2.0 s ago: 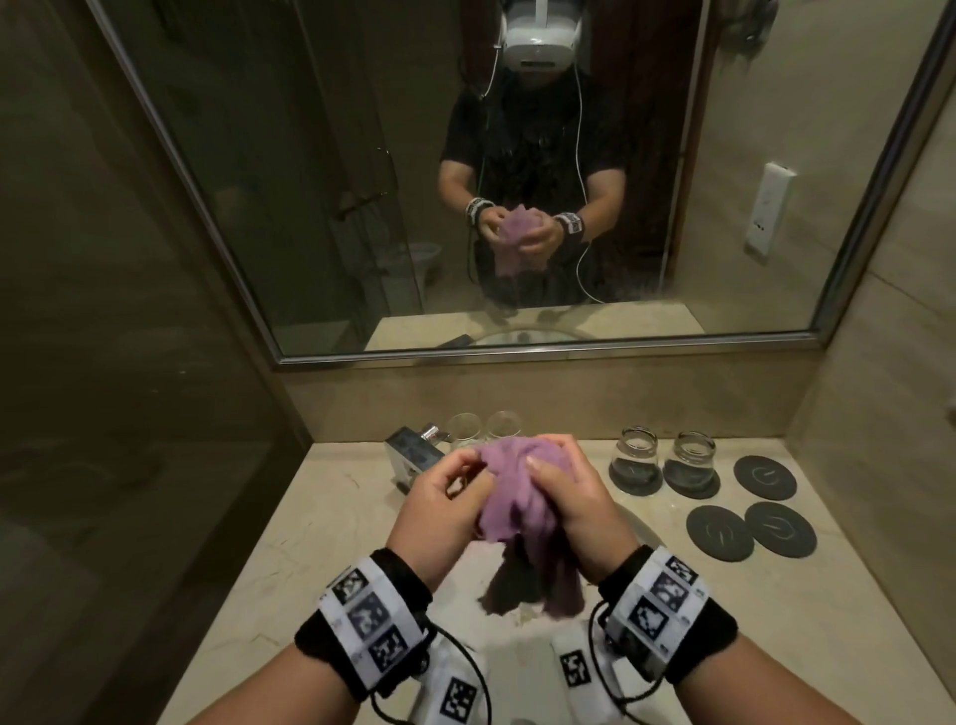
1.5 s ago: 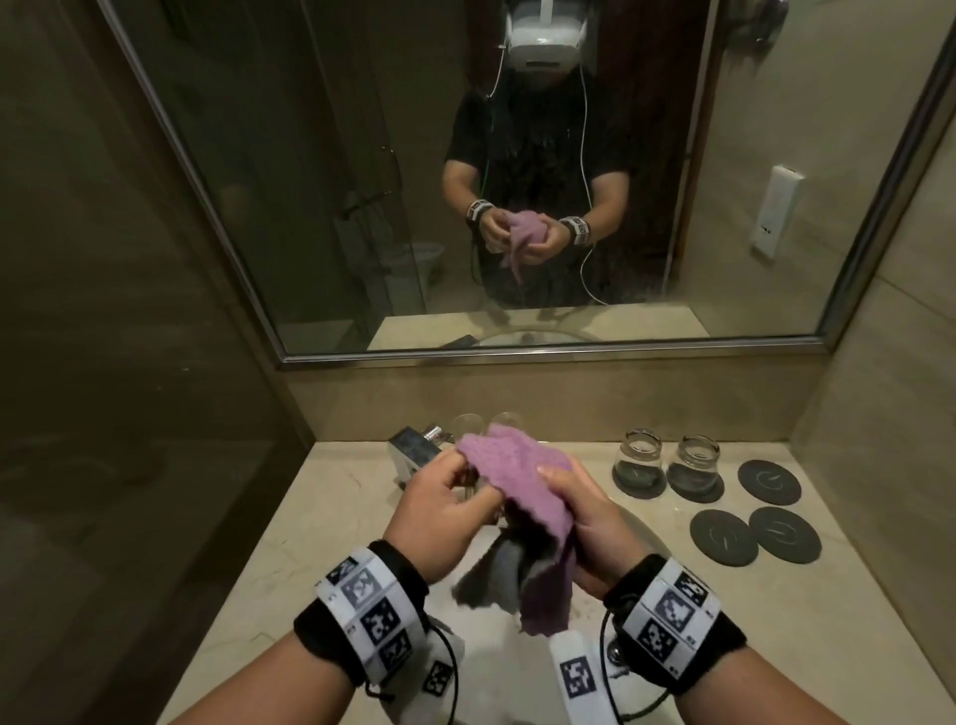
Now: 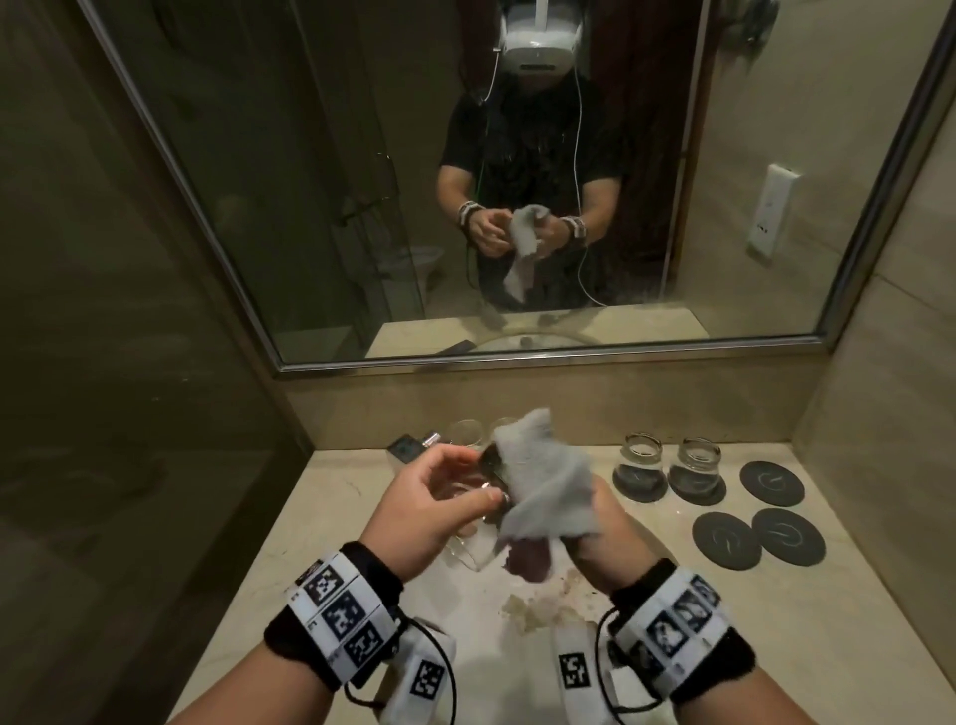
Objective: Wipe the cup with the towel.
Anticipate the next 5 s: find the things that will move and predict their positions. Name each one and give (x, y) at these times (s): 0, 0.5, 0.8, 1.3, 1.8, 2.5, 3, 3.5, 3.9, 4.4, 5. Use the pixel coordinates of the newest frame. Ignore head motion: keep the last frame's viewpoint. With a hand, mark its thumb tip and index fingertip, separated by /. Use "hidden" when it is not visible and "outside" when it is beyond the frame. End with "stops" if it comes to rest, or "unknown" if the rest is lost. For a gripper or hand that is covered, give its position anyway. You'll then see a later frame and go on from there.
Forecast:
purple and grey towel: (538, 486) (527, 535) (537, 535) (548, 531) (556, 546) (543, 536) (553, 523) (534, 512) (540, 522) (542, 552) (546, 516)
clear glass cup: (481, 508) (490, 486) (498, 488) (506, 498) (494, 497) (490, 508) (486, 498) (478, 503) (481, 502) (486, 511) (487, 510)
left hand: (504, 498)/(481, 459) (517, 496)/(489, 451) (523, 506)/(513, 451) (523, 529)/(526, 451) (516, 523)/(509, 448) (520, 535)/(525, 462) (517, 524)/(505, 434) (506, 492)/(500, 449) (515, 521)/(508, 462) (518, 549)/(511, 453) (524, 537)/(498, 463)
right hand: (511, 500)/(512, 499) (525, 485)/(517, 457) (528, 468)/(499, 462) (545, 470)/(513, 465) (531, 481)/(507, 472) (541, 455)/(507, 467) (532, 459)/(511, 463) (531, 464)/(516, 456) (536, 463)/(512, 474) (531, 467)/(503, 484) (550, 455)/(523, 471)

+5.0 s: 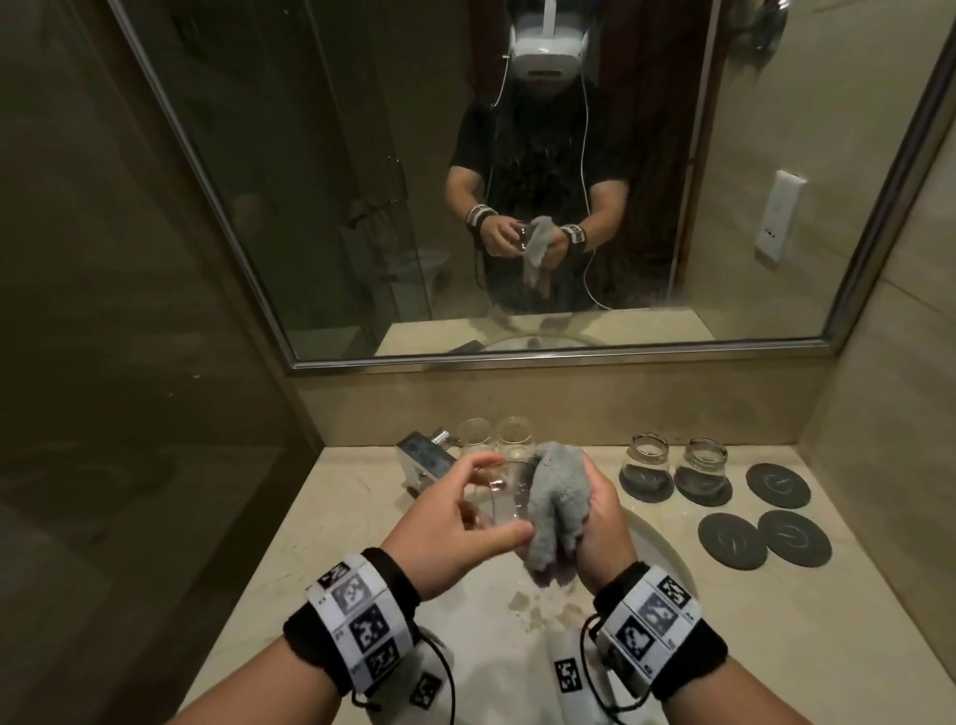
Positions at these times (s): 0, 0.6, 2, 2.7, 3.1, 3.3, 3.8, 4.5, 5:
purple and grey towel: (556, 508) (534, 539) (608, 483) (582, 471) (582, 472) (583, 468) (492, 495) (466, 531) (485, 518)
clear glass cup: (505, 493) (520, 479) (803, 454) (783, 460) stops
clear glass cup: (515, 437) (515, 437) (515, 437) (515, 437) (515, 437) (515, 437) (517, 438) (536, 439) (543, 419)
left hand: (536, 526)/(510, 457) (482, 493)/(504, 479) (581, 437)/(605, 450) (557, 433)/(580, 446) (561, 437)/(583, 448) (563, 431)/(586, 445) (469, 463)/(489, 471) (445, 484)/(465, 494) (457, 460)/(480, 480)
right hand: (560, 450)/(534, 465) (502, 481)/(493, 513) (773, 439)/(827, 427) (759, 463)/(794, 440) (753, 460)/(794, 438) (727, 398)/(743, 390) (519, 458)/(511, 430) (557, 451)/(552, 454) (571, 440)/(555, 449)

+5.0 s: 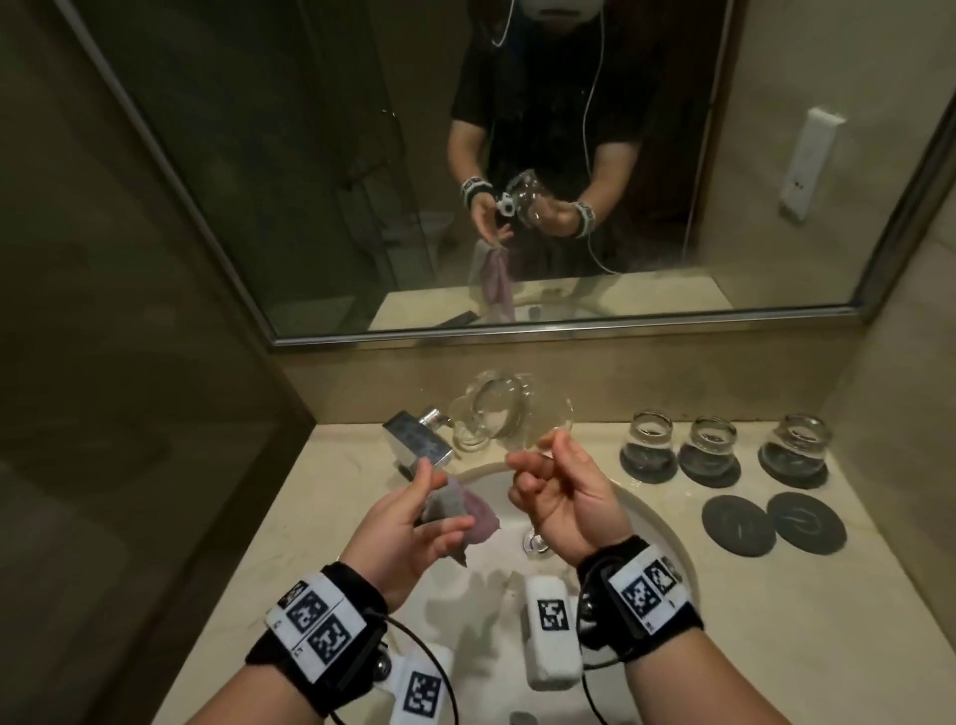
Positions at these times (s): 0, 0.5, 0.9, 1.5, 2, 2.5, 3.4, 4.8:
purple and grey towel: (460, 516) (477, 523) (483, 507) (503, 537) (520, 595) (527, 584) (547, 535) (525, 515)
clear glass cup: (520, 411) (441, 467) (440, 443) (447, 462) (499, 505) (495, 494) (456, 502) (479, 502)
left hand: (427, 454)/(458, 472) (403, 455)/(440, 466) (393, 427)/(456, 436) (413, 443)/(458, 453) (477, 471)/(502, 491) (464, 463)/(493, 481) (439, 476)/(448, 493) (475, 526)/(475, 460)
right hand: (551, 436)/(536, 443) (511, 492)/(511, 459) (451, 547)/(485, 474) (527, 488)/(504, 488) (484, 550)/(475, 548) (522, 578)/(491, 534) (515, 505)/(519, 522) (497, 527)/(500, 522)

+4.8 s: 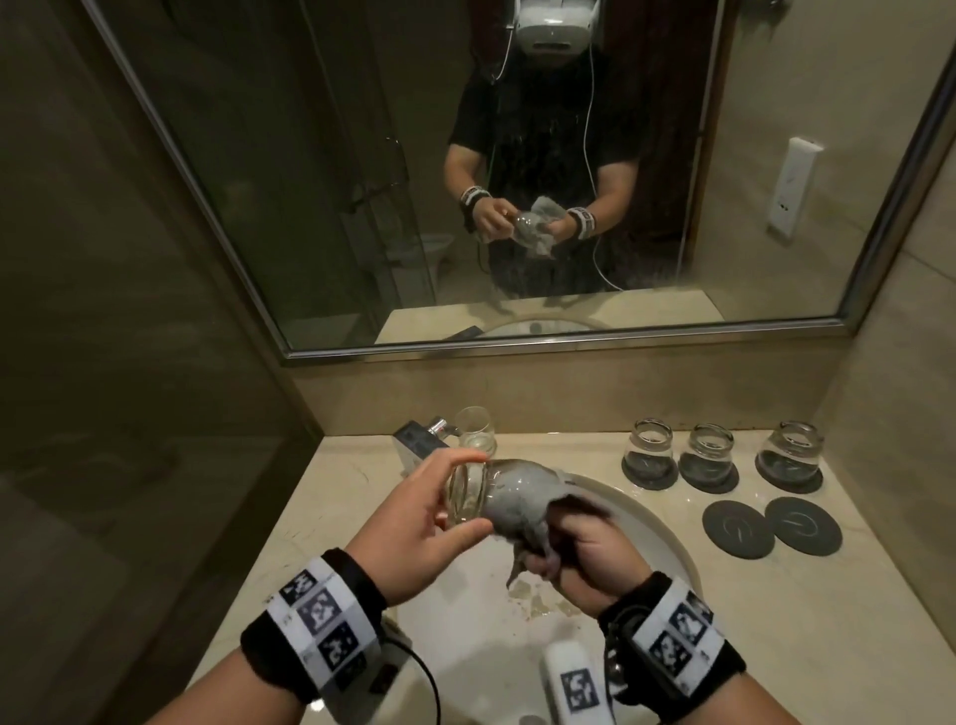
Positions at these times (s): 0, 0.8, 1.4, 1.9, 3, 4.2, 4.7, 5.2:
purple and grey towel: (538, 508) (546, 497) (540, 512) (548, 506) (534, 495) (534, 504) (534, 497) (554, 520)
clear glass cup: (496, 495) (498, 485) (491, 488) (500, 491) (489, 477) (494, 477) (491, 482) (501, 488)
left hand: (492, 519)/(491, 456) (492, 515)/(496, 455) (485, 491)/(480, 450) (500, 519)/(497, 453) (485, 500)/(480, 436) (472, 469)/(468, 431) (493, 518)/(494, 454) (494, 519)/(494, 447)
right hand: (513, 519)/(514, 517) (540, 507)/(520, 485) (515, 487)/(501, 497) (544, 525)/(520, 495) (508, 499)/(502, 496) (531, 484)/(514, 478) (516, 505)/(519, 500) (511, 526)/(498, 504)

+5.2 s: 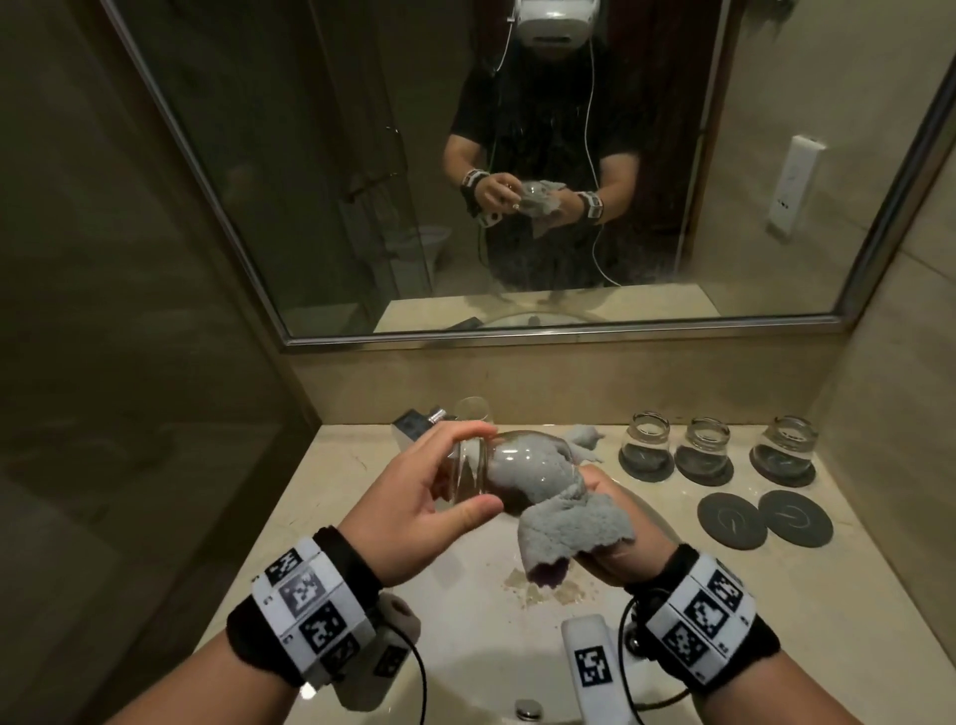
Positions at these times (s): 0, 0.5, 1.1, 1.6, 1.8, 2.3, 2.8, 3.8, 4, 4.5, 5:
purple and grey towel: (559, 504) (561, 487) (550, 484) (537, 501) (549, 504) (539, 522) (551, 509) (536, 500) (549, 506) (542, 490) (545, 500)
clear glass cup: (508, 471) (509, 464) (478, 473) (477, 488) (487, 487) (479, 493) (494, 487) (487, 480) stops
left hand: (501, 501)/(501, 431) (501, 511)/(495, 413) (467, 481)/(455, 446) (457, 478)/(461, 462) (463, 486)/(474, 465) (511, 511)/(489, 457) (521, 519)/(523, 452) (506, 474)/(501, 445) (518, 499)/(504, 427) (510, 464)/(500, 431) (520, 498)/(514, 438)
right hand: (516, 509)/(502, 488) (519, 489)/(498, 462) (525, 510)/(515, 501) (549, 476)/(548, 487) (544, 469)/(539, 452) (513, 505)/(515, 445) (537, 459)/(525, 433) (524, 484)/(524, 432) (542, 456)/(521, 430) (525, 493)/(524, 434) (530, 475)/(530, 424)

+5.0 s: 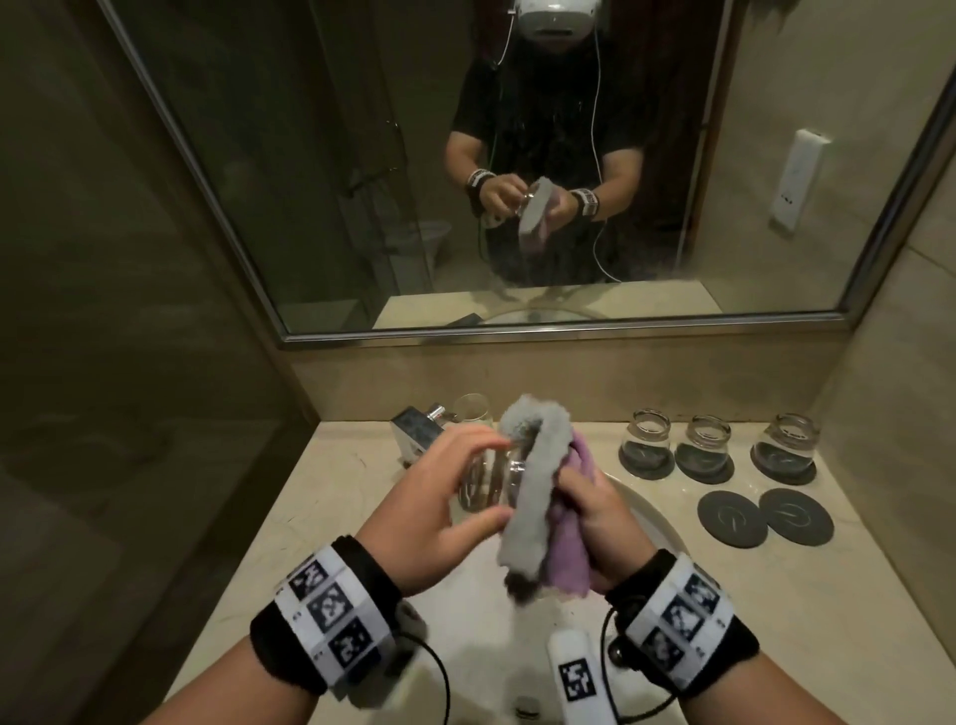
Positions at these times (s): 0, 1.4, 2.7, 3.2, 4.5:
purple and grey towel: (544, 501) (544, 520) (554, 549) (531, 496) (541, 482)
clear glass cup: (491, 478) (492, 469) (508, 521) (481, 524) (488, 486)
left hand: (519, 498)/(512, 437) (517, 490)/(490, 432) (522, 550)/(520, 461) (487, 472)/(488, 513) (515, 491)/(496, 444)
right hand: (528, 476)/(530, 423) (544, 460)/(488, 467) (530, 466)/(483, 487) (505, 565)/(506, 529) (509, 560)/(488, 469)

